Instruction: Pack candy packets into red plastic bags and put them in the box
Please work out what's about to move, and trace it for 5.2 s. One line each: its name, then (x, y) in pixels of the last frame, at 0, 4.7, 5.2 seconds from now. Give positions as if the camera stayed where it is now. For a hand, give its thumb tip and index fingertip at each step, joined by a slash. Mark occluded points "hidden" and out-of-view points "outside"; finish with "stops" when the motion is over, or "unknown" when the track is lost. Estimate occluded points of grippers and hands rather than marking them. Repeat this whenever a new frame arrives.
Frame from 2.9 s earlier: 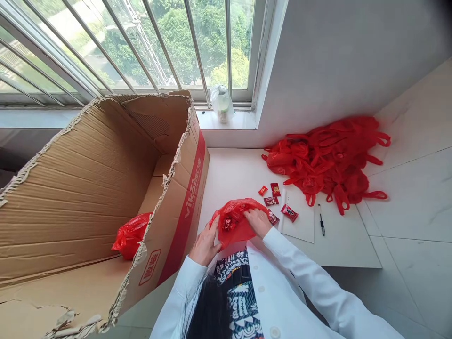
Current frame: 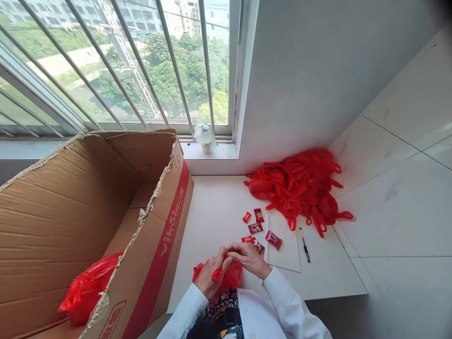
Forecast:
red plastic bag: hidden (270, 215) (220, 254)
left hand: (235, 260)/(232, 262) (229, 248)/(236, 244) (216, 258)/(220, 251)
right hand: (228, 253)/(225, 258) (283, 213)/(279, 210) (235, 252)/(228, 243)

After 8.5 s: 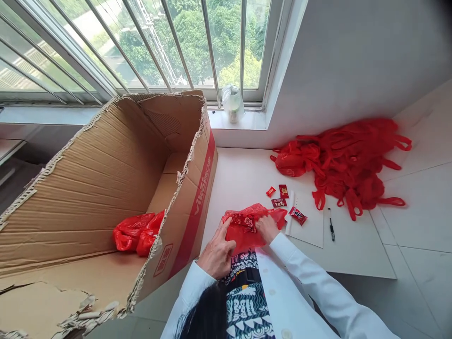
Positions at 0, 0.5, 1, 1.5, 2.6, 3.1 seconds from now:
red plastic bag: (247, 227) (247, 221) (251, 223) (257, 222) (264, 225) (262, 221)
left hand: (225, 254)/(230, 259) (231, 249)/(236, 254) (234, 245)/(240, 250) (237, 244)/(244, 249) (237, 242)/(246, 246) (232, 234)/(240, 241)
right hand: (254, 225)/(253, 229) (252, 216)/(253, 214) (260, 215)/(256, 213) (272, 196)/(269, 193) (275, 230)/(271, 228) (285, 226)/(275, 218)

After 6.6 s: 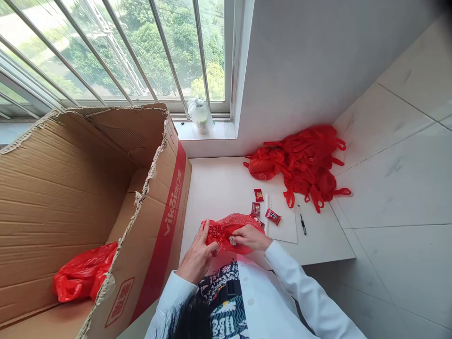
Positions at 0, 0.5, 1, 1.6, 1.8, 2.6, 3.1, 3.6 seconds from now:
red plastic bag: (232, 234) (239, 235) (237, 235) (231, 237) (236, 234) (230, 249) (220, 261) (222, 260)
red candy packet with round logo: (234, 240) (241, 200) stops
left hand: (204, 253)/(214, 256) (207, 253)/(218, 256) (207, 256)/(218, 261) (207, 257)/(213, 264) (208, 252)/(216, 251) (235, 264)/(229, 230) (231, 240)/(235, 245) (220, 262)/(218, 265)
right hand: (234, 240)/(235, 247) (264, 200)/(261, 198) (276, 218)/(280, 218) (253, 230)/(247, 228) (265, 230)/(261, 231) (244, 238)/(236, 241) (231, 239)/(228, 238) (232, 254)/(224, 251)

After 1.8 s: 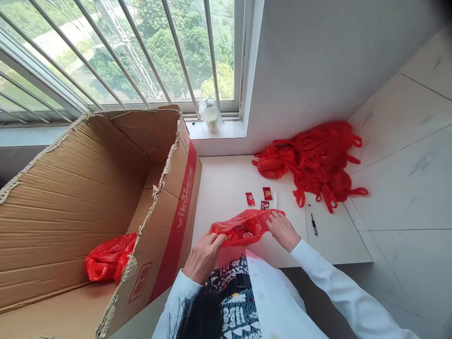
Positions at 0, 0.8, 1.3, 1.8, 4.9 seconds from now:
red plastic bag: (244, 228) (238, 240) (228, 252) (230, 251) hidden
left hand: (217, 243)/(225, 243) (242, 255)/(237, 223) (239, 233)/(243, 238) (228, 252)/(227, 254) unknown
right hand: (273, 226)/(268, 227) (252, 230)/(244, 233) (239, 231)/(236, 230) (240, 244)/(233, 242) (270, 200)/(265, 196)

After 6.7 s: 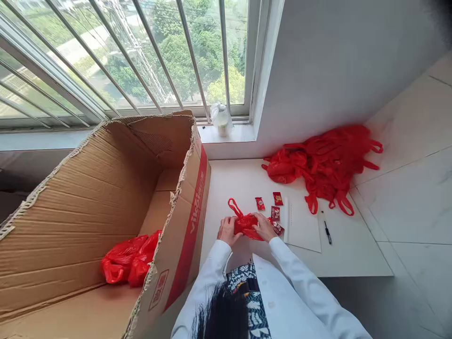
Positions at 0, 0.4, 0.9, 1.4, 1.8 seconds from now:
red plastic bag: (246, 224) (243, 225) (234, 223) stops
left hand: (240, 234)/(238, 219) (231, 229)/(232, 227) (230, 230)/(233, 230) (226, 229)/(229, 231) (225, 228)/(227, 229)
right hand: (255, 226)/(248, 218) (257, 221)/(255, 223) (238, 226)/(235, 223) (234, 227)/(232, 226) (241, 226)/(238, 223)

